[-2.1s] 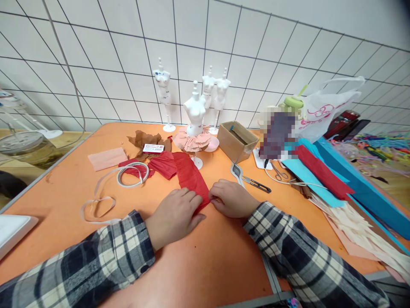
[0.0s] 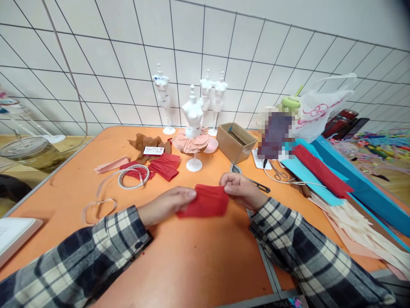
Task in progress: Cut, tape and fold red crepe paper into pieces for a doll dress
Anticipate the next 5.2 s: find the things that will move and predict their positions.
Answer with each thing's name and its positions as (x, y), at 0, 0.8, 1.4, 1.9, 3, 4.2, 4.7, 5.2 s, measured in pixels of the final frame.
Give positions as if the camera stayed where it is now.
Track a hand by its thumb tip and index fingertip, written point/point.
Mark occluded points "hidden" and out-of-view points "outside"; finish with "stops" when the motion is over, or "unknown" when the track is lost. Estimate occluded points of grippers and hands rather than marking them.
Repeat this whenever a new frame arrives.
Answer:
red crepe paper strip: (206, 202) (186, 236) (186, 235) (184, 238) (198, 198) (192, 181) (192, 189) (193, 186)
left hand: (196, 196)/(200, 212) (195, 195)/(196, 197) (187, 195)/(193, 198) (196, 197)/(192, 197) (190, 186)/(192, 184) (196, 200)/(197, 201) (199, 208)/(191, 207) (199, 217)/(194, 215)
right hand: (222, 191)/(221, 191) (209, 197)/(205, 196) (210, 202)/(209, 204) (207, 198)/(207, 196) (215, 192)/(208, 194) (207, 200)/(205, 201) (211, 209)/(209, 214) (205, 212)/(206, 215)

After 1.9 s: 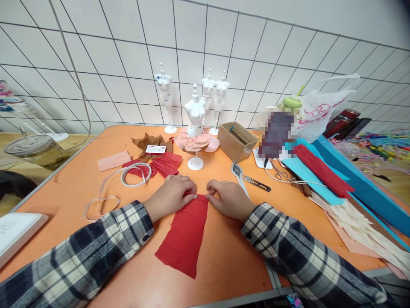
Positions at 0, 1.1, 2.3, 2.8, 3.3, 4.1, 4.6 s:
red crepe paper strip: (186, 234) (199, 195) (194, 180) (194, 187) (195, 184) (189, 181) (196, 190)
left hand: (197, 195)/(193, 195) (192, 184)/(194, 182) (198, 198)/(198, 199) (200, 205)/(193, 204) (200, 214)/(196, 212) (191, 202)/(193, 205) (199, 198)/(200, 194)
right hand: (208, 196)/(208, 194) (216, 190)/(209, 192) (208, 198)/(206, 199) (212, 207)/(210, 212) (207, 209)/(207, 213) (207, 202)/(203, 199) (208, 201)/(201, 182)

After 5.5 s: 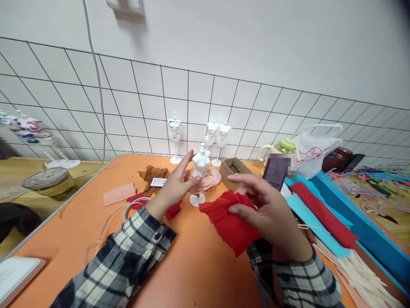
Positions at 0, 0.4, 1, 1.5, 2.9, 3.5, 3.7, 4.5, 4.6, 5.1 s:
red crepe paper strip: (231, 222) (228, 233) (239, 231) (237, 226) (239, 221) (228, 206) (230, 210) (238, 213) (238, 213) (240, 218)
white mini mannequin with pink ruffled skirt: (200, 174) (206, 186) (213, 200) (215, 202) (216, 206) (211, 209) (212, 211) (215, 214) stops
left hand: (201, 176)/(198, 159) (215, 186)/(217, 184) (224, 200)/(228, 188) (222, 195)/(231, 189) (227, 202)/(235, 197) (223, 199)/(231, 197) (225, 200)/(233, 197) (236, 224)/(238, 209) (238, 227)/(236, 210) (231, 204)/(236, 203)
right hand: (226, 208)/(224, 186) (228, 210)/(220, 184) (230, 204)/(230, 203) (233, 194)/(235, 193) (236, 191)/(239, 183) (232, 197)/(232, 191) (237, 194)/(234, 174) (244, 192)/(238, 190) stops

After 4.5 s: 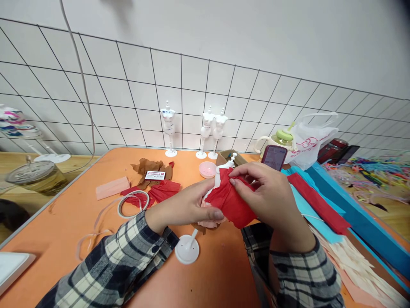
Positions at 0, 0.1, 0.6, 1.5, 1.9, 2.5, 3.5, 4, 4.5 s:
red crepe paper strip: (232, 201) (232, 201) (234, 207) (224, 185) (228, 194) (226, 190) (225, 188) (226, 192) (233, 263)
white mini mannequin with pink ruffled skirt: (208, 204) (209, 204) (208, 205) (205, 197) (208, 204) (209, 205) (202, 196) (204, 197) (205, 193)
left hand: (229, 212)/(232, 198) (232, 215)/(230, 199) (225, 193)/(231, 192) (213, 179)/(219, 169) (220, 186)/(224, 180) (216, 186)/(225, 174) (207, 180)/(213, 181) (213, 190)/(222, 178) (211, 209)/(220, 185)
right hand: (238, 181)/(232, 178) (239, 181)/(232, 178) (237, 180)/(231, 179) (234, 183)/(230, 181) (233, 184)/(234, 185) (237, 180)/(241, 181) (247, 175)/(235, 170) (218, 194)/(221, 177) (228, 237)/(222, 239)

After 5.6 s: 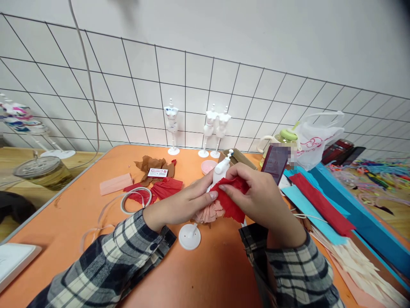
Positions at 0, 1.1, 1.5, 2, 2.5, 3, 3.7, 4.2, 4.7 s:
red crepe paper strip: (231, 201) (234, 202) (230, 200) (230, 200) (220, 194) (225, 218) (222, 217) (222, 212) (218, 212)
white mini mannequin with pink ruffled skirt: (211, 193) (211, 195) (210, 193) (208, 194) (205, 188) (209, 189) (210, 190) (204, 189) (206, 191)
left hand: (220, 193)/(230, 172) (221, 195)/(229, 177) (218, 193)/(222, 178) (215, 192)/(219, 178) (212, 187)/(217, 167) (209, 180)/(221, 167) (217, 185)/(226, 180) (210, 181)/(220, 175) (213, 183)/(222, 176)
right hand: (226, 185)/(228, 185) (227, 184)/(233, 178) (233, 187)/(235, 184) (230, 184)/(234, 174) (225, 189)/(225, 184) (222, 190)/(229, 203) (219, 187)/(228, 202) (222, 192)/(218, 195) (219, 187)/(225, 192)

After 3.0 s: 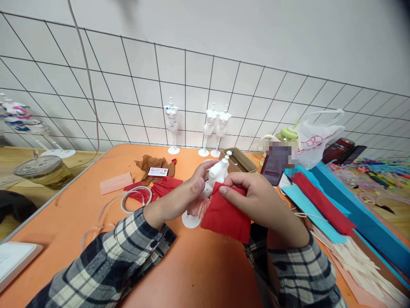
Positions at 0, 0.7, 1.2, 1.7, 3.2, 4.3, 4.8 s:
red crepe paper strip: (225, 216) (222, 215) (222, 210) (218, 211) (218, 209) (219, 216) (220, 220)
white mini mannequin with pink ruffled skirt: (209, 187) (210, 189) (204, 188) (206, 190) (203, 190) (204, 197) (205, 201)
left hand: (209, 179)/(222, 165) (217, 184)/(226, 179) (211, 179)/(220, 173) (213, 182)/(222, 175) (211, 179)/(216, 184) (215, 187)/(219, 190) (220, 199)/(221, 198)
right hand: (223, 189)/(229, 201) (220, 186)/(229, 201) (222, 191)/(218, 194) (219, 186)/(226, 190) (223, 193)/(224, 195) (222, 192)/(228, 195) (220, 197)/(232, 202)

